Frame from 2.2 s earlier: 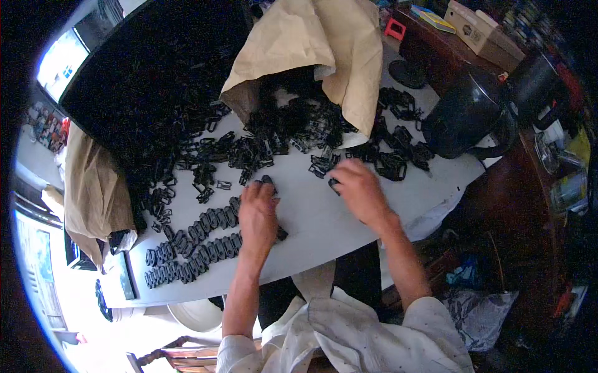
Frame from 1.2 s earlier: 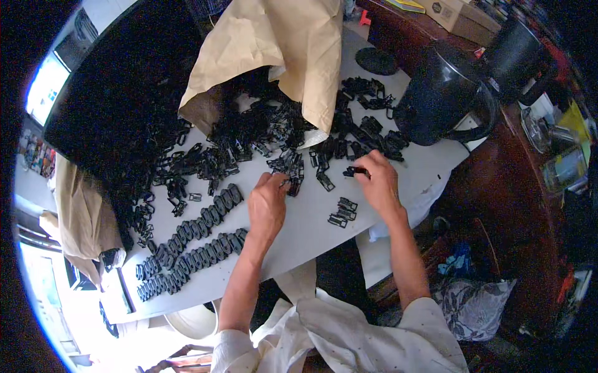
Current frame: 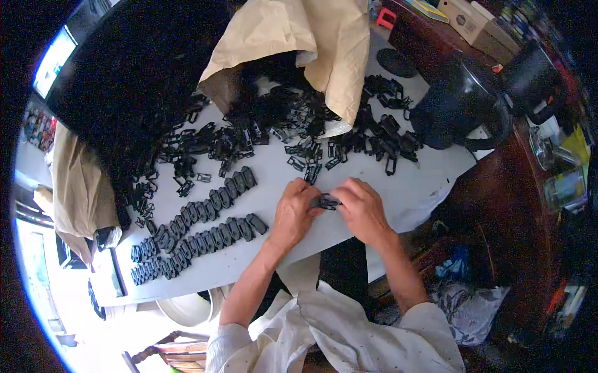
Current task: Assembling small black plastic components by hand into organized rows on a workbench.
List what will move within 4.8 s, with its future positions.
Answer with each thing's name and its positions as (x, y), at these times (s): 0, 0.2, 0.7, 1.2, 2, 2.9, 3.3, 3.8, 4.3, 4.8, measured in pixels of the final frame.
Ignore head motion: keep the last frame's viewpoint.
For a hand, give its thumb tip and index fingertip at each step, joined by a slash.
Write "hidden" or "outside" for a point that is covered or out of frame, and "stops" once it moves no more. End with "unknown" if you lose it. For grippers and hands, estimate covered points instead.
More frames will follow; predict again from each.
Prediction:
black plastic buckle frame: (328, 201) (322, 203) (305, 205) (299, 214) stops
black plastic buckle insert: hidden hidden hidden (317, 174) (291, 169) (318, 187) (303, 182) hidden hidden hidden
black plastic buckle frame: hidden hidden hidden hidden hidden (391, 166) (320, 182) (351, 166) (339, 178) (330, 189)
black plastic buckle insert: hidden hidden hidden hidden hidden hidden hidden (330, 174) (313, 186) (312, 187)
left hand: (317, 211)/(317, 196) (317, 211)/(315, 196) (299, 212)/(301, 193) (310, 178)/(307, 174) (295, 168)/(300, 162) (317, 194)/(322, 179) (306, 195)/(306, 178) (323, 181)/(320, 169) (298, 184)/(308, 175) (308, 196)/(309, 183)
right hand: (343, 205)/(336, 191) (341, 207)/(332, 196) (318, 213)/(314, 206) (337, 185)/(339, 173) (346, 170)/(346, 157) (387, 176)/(391, 165) (325, 189)/(323, 173) (353, 174)/(355, 157) (341, 185)/(343, 169) (323, 194)/(326, 181)

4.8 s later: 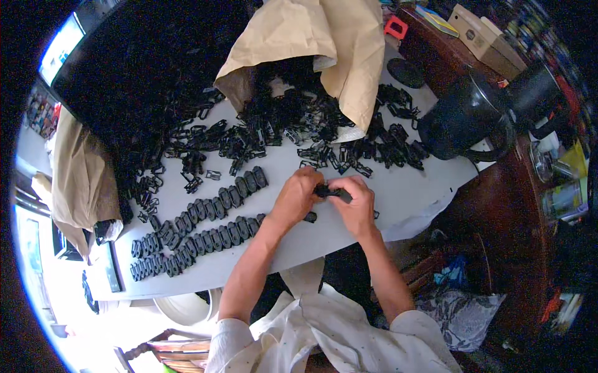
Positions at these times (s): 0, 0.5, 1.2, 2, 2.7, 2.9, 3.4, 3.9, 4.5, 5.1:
black plastic buckle frame: (338, 193) (324, 192) (321, 191) (322, 192) (328, 191) (333, 190) (322, 195) (303, 208) (273, 173) (269, 176)
left hand: (316, 199)/(318, 186) (314, 200)/(317, 186) (314, 197)/(316, 185) (313, 195)/(316, 185) (311, 195)/(316, 181) (311, 200)/(318, 182) (314, 194)/(318, 181) (273, 227)/(276, 219) (283, 245)/(290, 234) (313, 227)/(318, 215)
right hand: (331, 198)/(335, 185) (331, 198)/(332, 189) (329, 197)/(326, 182) (331, 200)/(329, 190) (336, 197)/(337, 187) (339, 197)/(341, 184) (331, 203)/(333, 193) (309, 217)/(314, 199) (275, 179)/(287, 169) (374, 173)/(374, 164)

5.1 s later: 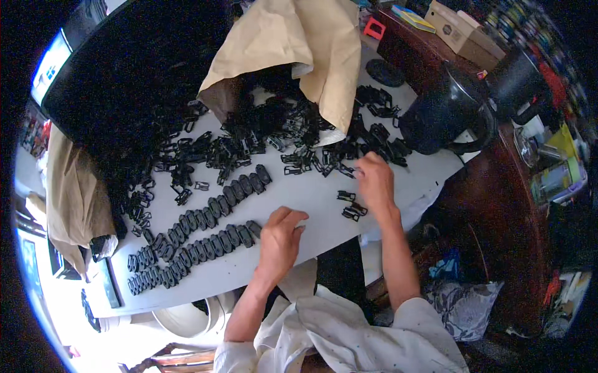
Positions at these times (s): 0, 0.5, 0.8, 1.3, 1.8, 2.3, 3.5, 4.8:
black plastic buckle insert: (347, 196) (334, 195) (316, 217) (311, 222) (305, 222) (301, 218) hidden hidden
black plastic buckle frame: hidden hidden (362, 153) (358, 174) (327, 199) (308, 218) (262, 227) (262, 227)
black plastic buckle insert: (350, 214) (350, 214) (350, 214) (350, 214) (350, 214) (350, 214) (350, 214) (322, 205)
left hand: (301, 230)/(304, 218) (330, 199)/(331, 189) (309, 218)/(316, 209) (305, 227)/(310, 212) (298, 228)/(300, 214) (300, 226)/(299, 213) (248, 228)/(253, 216) (314, 208)/(315, 198)
right hand: (357, 173)/(356, 165) (373, 177)/(373, 169) (365, 161)/(368, 154) (362, 188)/(368, 180) (337, 198)/(324, 195) (317, 227)/(315, 214) (301, 217)/(299, 213) (334, 209)/(330, 201)

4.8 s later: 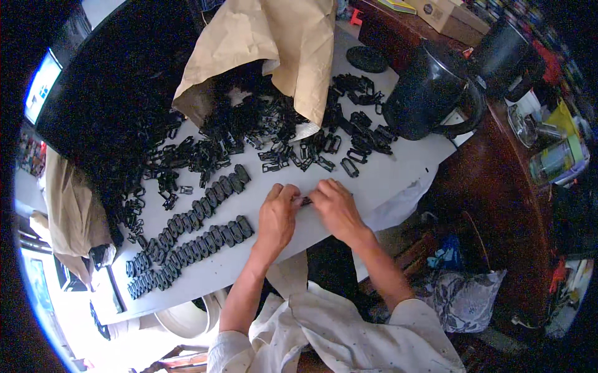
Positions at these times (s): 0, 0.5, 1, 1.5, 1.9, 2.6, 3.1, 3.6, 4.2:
black plastic buckle insert: (305, 200) (309, 204) (298, 198) (294, 206) (290, 206) hidden hidden hidden hidden
black plastic buckle frame: (349, 167) (352, 158) (358, 167) (353, 169) (294, 203) (257, 220) (255, 222) (255, 222) hidden
black plastic buckle insert: (340, 199) (340, 199) (340, 199) (340, 199) (340, 199) (340, 199) (340, 199) (324, 196) (303, 209)
black plastic buckle frame: hidden hidden hidden hidden (362, 157) (362, 157) (364, 156) (352, 165) (313, 201)
left hand: (297, 204)/(297, 194) (305, 210)/(306, 194) (292, 200)/(296, 193) (273, 204)/(283, 192) (260, 214)/(268, 200) (212, 227)/(217, 210) (326, 217)/(327, 196) (314, 205)/(315, 196) (294, 218)/(298, 197)
right hand: (318, 203)/(314, 195) (360, 173)/(350, 169) (366, 170)/(360, 160) (358, 176)/(352, 163) (303, 214)/(300, 200) (263, 225)/(264, 214) (379, 165)/(375, 154) (352, 173)/(351, 164) (328, 207)/(322, 190)

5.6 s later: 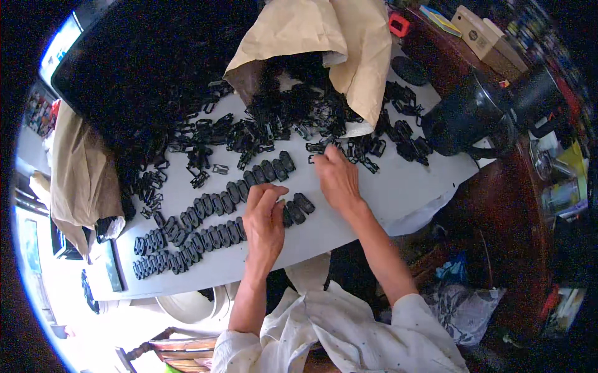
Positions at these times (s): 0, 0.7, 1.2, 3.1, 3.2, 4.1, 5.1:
black plastic buckle insert: (315, 159) (343, 200) (345, 194) hidden hidden hidden hidden
black plastic buckle frame: hidden hidden (385, 153) (317, 201) (317, 201) hidden hidden
black plastic buckle insert: hidden (368, 165) (368, 165) (368, 165) (368, 166) (365, 192) hidden
black plastic buckle frame: hidden hidden hidden (387, 153) (387, 153) (391, 177) (339, 188)
left hand: (278, 203)/(285, 192) (338, 205)/(345, 188) (335, 207)/(340, 189) (306, 199)/(316, 185) (312, 201)/(324, 185) (354, 198)/(361, 180) (302, 199)/(305, 184)
right hand: (324, 168)/(321, 165) (395, 178)/(393, 166) (387, 162)/(385, 149) (347, 188)/(338, 178) (360, 177)/(353, 169) (392, 186)/(396, 175) (340, 199)/(343, 188)

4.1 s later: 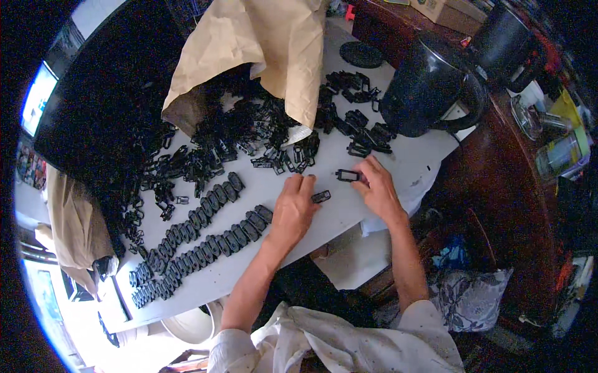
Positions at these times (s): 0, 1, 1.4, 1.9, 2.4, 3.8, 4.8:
black plastic buckle frame: (348, 175) (288, 199) (277, 211) hidden hidden hidden hidden
black plastic buckle insert: hidden hidden hidden (290, 170) (308, 192) hidden hidden
black plastic buckle frame: hidden hidden hidden (354, 143) (355, 156) (277, 197) hidden
left hand: (313, 204)/(315, 185) (254, 217)/(251, 202) (267, 202)/(270, 186) (310, 193)/(313, 185) (292, 192)/(299, 183) (252, 213)/(253, 198) (314, 203)/(317, 186)
right hand: (356, 183)/(357, 170) (299, 208)/(299, 197) (311, 178)/(303, 170) (349, 167)/(347, 162) (358, 163)/(361, 149) (291, 203)/(287, 191) (357, 157)/(359, 148)

